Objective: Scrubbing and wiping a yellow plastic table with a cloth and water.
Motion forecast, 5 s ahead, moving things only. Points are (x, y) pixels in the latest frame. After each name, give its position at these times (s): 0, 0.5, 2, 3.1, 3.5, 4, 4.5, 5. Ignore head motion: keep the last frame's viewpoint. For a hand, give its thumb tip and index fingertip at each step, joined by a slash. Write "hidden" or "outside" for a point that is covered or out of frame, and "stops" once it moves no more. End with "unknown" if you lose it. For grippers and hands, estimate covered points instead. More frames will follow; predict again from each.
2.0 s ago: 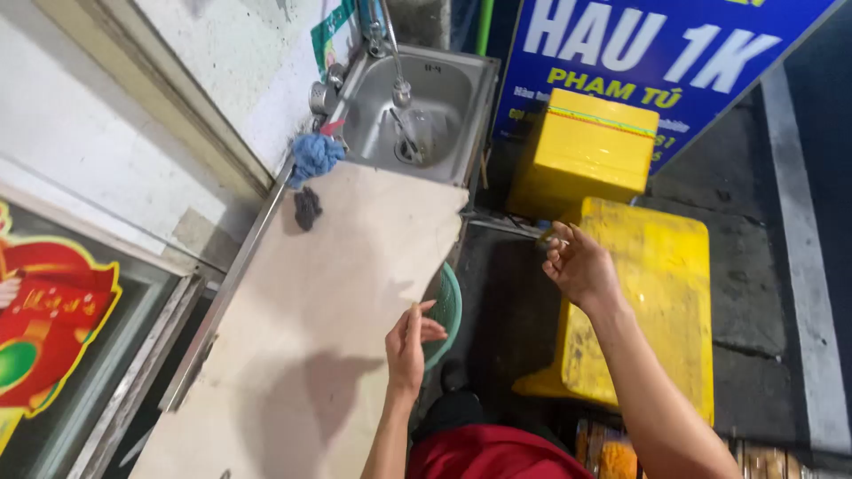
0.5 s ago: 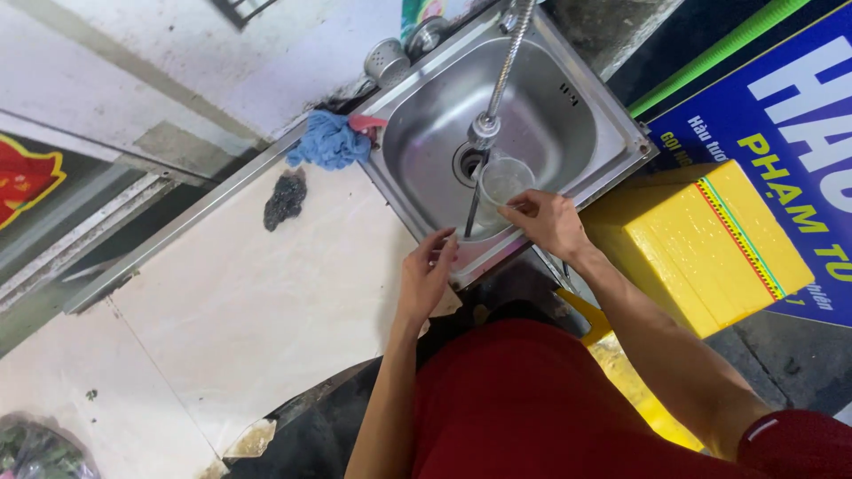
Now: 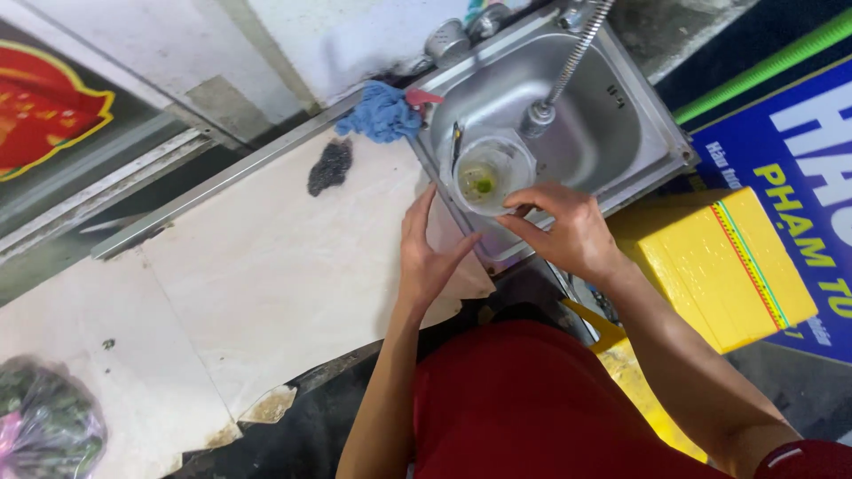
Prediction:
clear plastic cup with straw and bag: (490, 176) (352, 211) (224, 187) (234, 206) stops
left hand: (477, 237)/(432, 185) (383, 247)/(319, 209) (279, 211)/(223, 187) (464, 150)/(481, 129) (477, 159)/(490, 147) (487, 152)/(497, 136) (486, 155)/(489, 140) (509, 154)/(502, 161)
right hand: (506, 221)/(510, 204) (390, 236)/(391, 218) (456, 210)/(450, 191) (565, 41)/outside (525, 110)/(507, 120) (487, 138)/(478, 148) (486, 149)/(471, 156) (497, 144)/(486, 151)

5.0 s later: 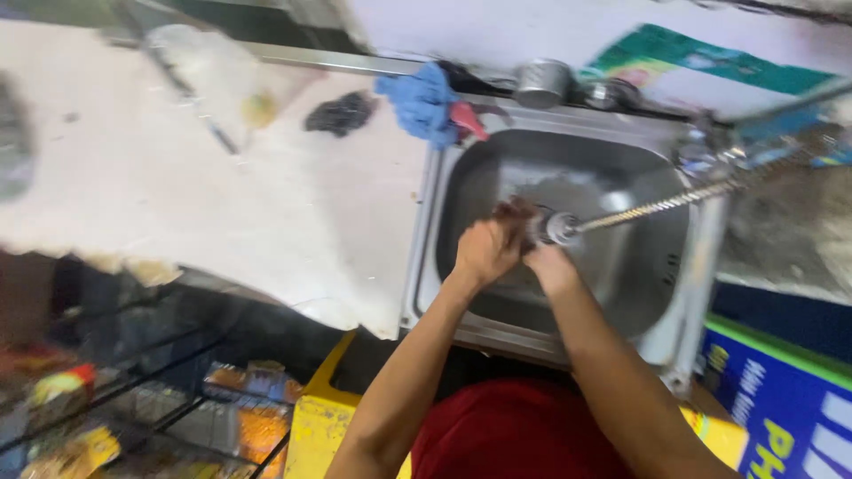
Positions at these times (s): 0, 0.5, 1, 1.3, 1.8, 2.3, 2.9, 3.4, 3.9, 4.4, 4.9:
blue cloth: (422, 102) (454, 154) (528, 211) (518, 209) (543, 229) (543, 232) (545, 234) (547, 237) (602, 260) (609, 343) outside
left hand: (518, 228)/(511, 227) (466, 165)/(456, 167) (510, 199)/(492, 191) (495, 195)/(532, 194) (531, 210)/(555, 206) (532, 215)/(551, 210) (576, 238)/(577, 235) (591, 271)/(556, 238) (505, 271)/(502, 250) (522, 342)/(535, 312) (495, 368)/(527, 333)
right hand: (528, 205)/(514, 203) (538, 197)/(513, 197) (545, 189)/(526, 193) (518, 199)/(511, 205) (633, 201)/(659, 171) (696, 157)/(705, 137) (578, 235)/(567, 232) (572, 223)/(555, 224) (596, 229)/(599, 247) (590, 336)/(635, 339) (376, 470)/outside

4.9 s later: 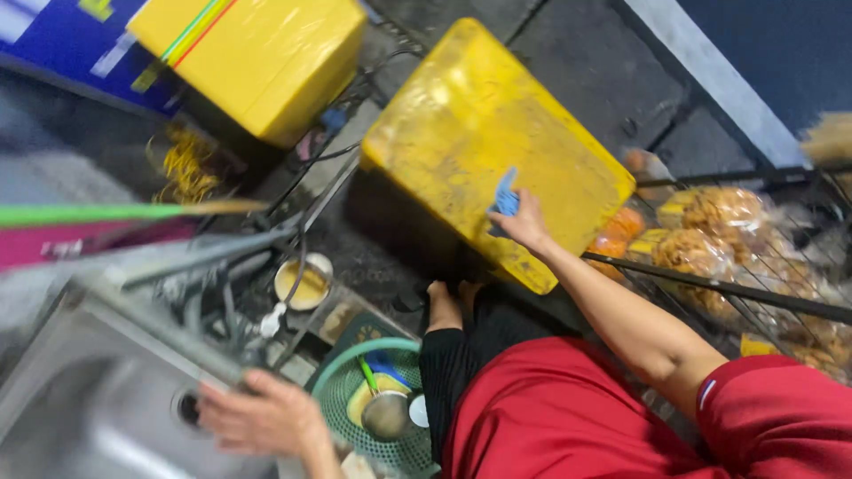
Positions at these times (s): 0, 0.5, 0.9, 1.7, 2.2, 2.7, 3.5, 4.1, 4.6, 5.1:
blue cloth: (505, 200) (581, 210) (584, 199) (469, 57) (632, 169) (481, 33) (409, 72) (414, 80) (378, 127) (382, 117)
right hand: (490, 212)/(514, 187) (570, 209)/(596, 201) (567, 200)/(587, 189) (462, 76)/(473, 59) (616, 169)/(630, 166) (469, 49)/(485, 30) (408, 94)/(405, 69) (426, 98)/(409, 84) (394, 148)/(378, 131) (391, 139)/(384, 123)

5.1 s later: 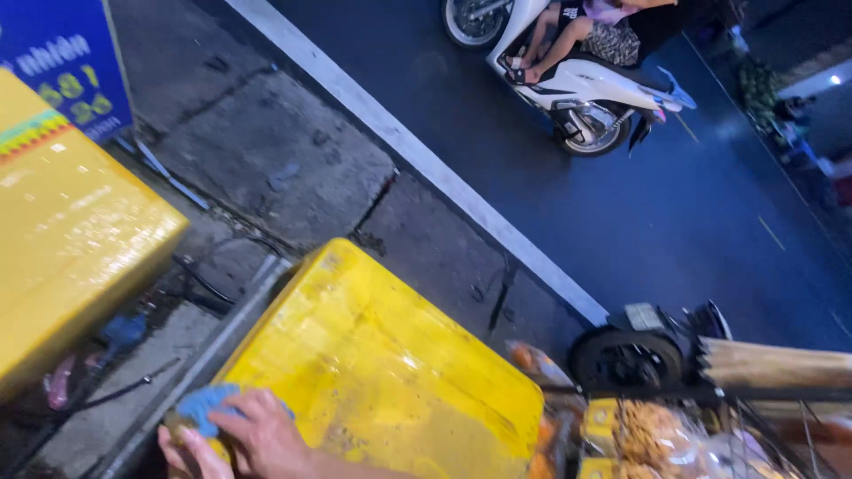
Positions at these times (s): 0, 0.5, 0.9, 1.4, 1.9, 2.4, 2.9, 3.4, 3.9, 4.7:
blue cloth: (213, 406) (346, 271) (300, 296) (318, 257) (231, 437) (238, 446) (373, 440) (494, 437) (537, 391) outside
left hand: (188, 431)/(165, 426) (228, 406)/(152, 422) (237, 407)/(155, 420) (235, 412)/(158, 424) (104, 472)/(151, 424) outside/(152, 427) (285, 463)/(309, 427) (473, 422)/(472, 415) (446, 372)/(437, 329) (421, 380)/(425, 328)
right hand: (231, 439)/(217, 419) (355, 276)/(354, 263) (319, 292)/(301, 273) (312, 293)/(305, 283) (218, 468)/(185, 451) outside/(192, 470) (391, 411)/(373, 394) (499, 447)/(501, 423) (530, 408)/(538, 387) outside

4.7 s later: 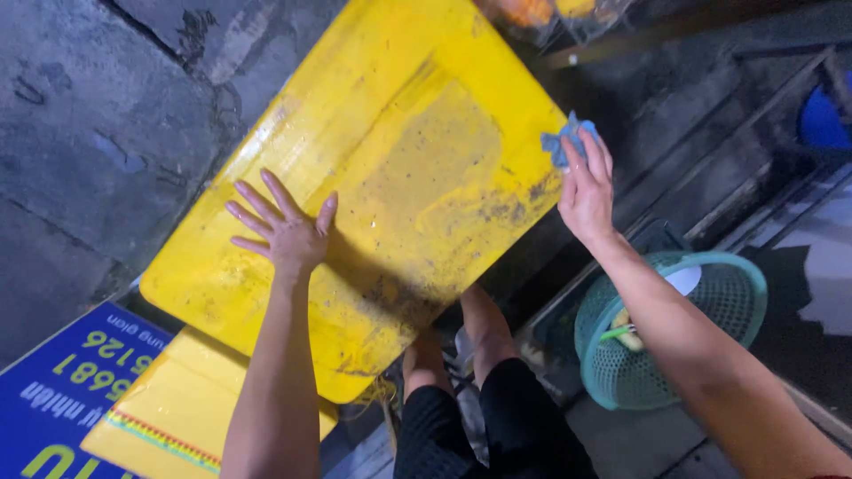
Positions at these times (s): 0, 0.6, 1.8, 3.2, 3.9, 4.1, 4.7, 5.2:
blue cloth: (570, 141) (480, 231) (521, 198) (540, 114) (486, 82) outside (328, 41) (487, 118)
left hand: (334, 198)/(264, 173) (334, 201)/(263, 175) (333, 203)/(262, 176) (336, 207)/(267, 178) (341, 212)/(272, 178) (344, 212)/(276, 178) (345, 212)/(278, 178) (364, 229)/(274, 177)
right hand: (572, 167)/(567, 137) (500, 246)/(484, 227) (524, 213)/(539, 200) (537, 140)/(558, 113) (452, 113)/(485, 75) outside (341, 94)/(324, 58) (481, 131)/(483, 96)

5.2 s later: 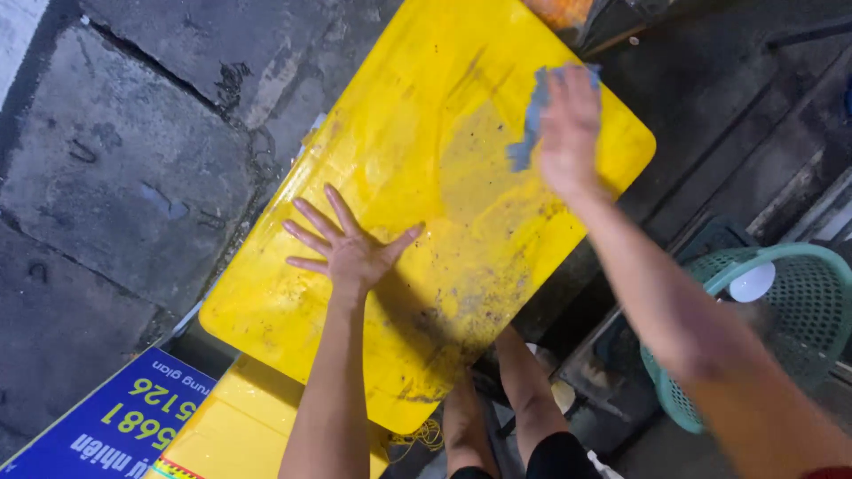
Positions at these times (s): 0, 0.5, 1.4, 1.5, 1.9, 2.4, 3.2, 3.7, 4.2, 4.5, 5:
blue cloth: (549, 106) (497, 274) (579, 202) (552, 246) (499, 294) (433, 385) (430, 398) (521, 309) (439, 262) (472, 283) (481, 270)
left hand: (421, 237)/(327, 191) (371, 209)/(324, 190) (416, 230)/(322, 190) (423, 240)/(322, 190) (423, 241)/(322, 189) (423, 238)/(321, 186) (425, 238)/(324, 185) (425, 233)/(323, 183) (392, 221)/(313, 191) (319, 253)/(286, 247) (477, 324)/(470, 291)
right hand: (542, 121)/(543, 84) (506, 277)/(482, 262) (563, 232)/(567, 200) (528, 275)/(539, 239) (511, 308)/(495, 292) (442, 392)/(443, 377) (439, 412)/(434, 396) (556, 286)/(517, 282) (436, 281)/(418, 232) (496, 292)/(453, 291) (517, 270)/(476, 283)

